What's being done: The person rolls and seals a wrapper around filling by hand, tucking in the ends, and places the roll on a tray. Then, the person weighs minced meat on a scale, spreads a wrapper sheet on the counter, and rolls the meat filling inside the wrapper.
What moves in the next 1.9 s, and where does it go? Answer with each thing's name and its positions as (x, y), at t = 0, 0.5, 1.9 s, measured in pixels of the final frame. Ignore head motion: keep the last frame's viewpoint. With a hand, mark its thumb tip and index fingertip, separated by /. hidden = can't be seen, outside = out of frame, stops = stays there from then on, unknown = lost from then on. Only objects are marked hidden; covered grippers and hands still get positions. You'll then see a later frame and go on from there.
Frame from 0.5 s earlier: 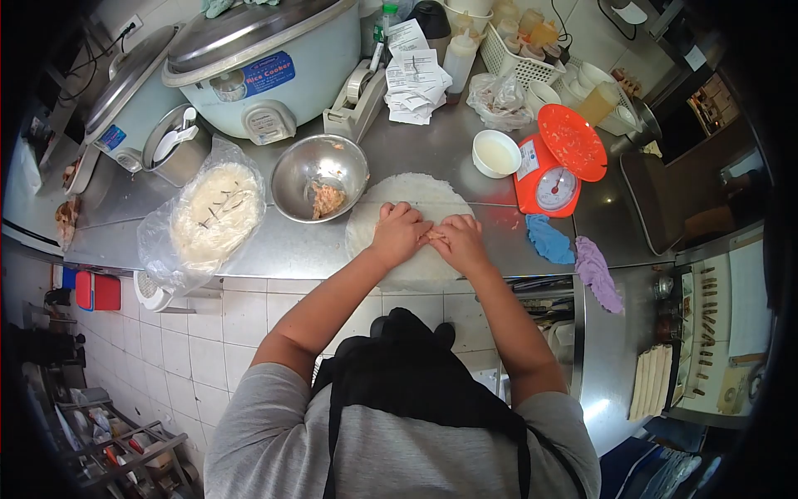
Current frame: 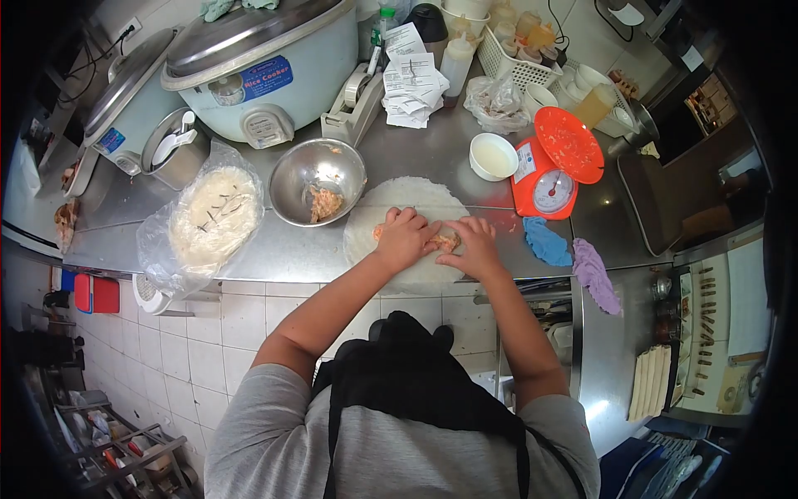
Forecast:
left hand: (433, 247)/(439, 229) (440, 246)/(443, 235) (401, 246)/(404, 221)

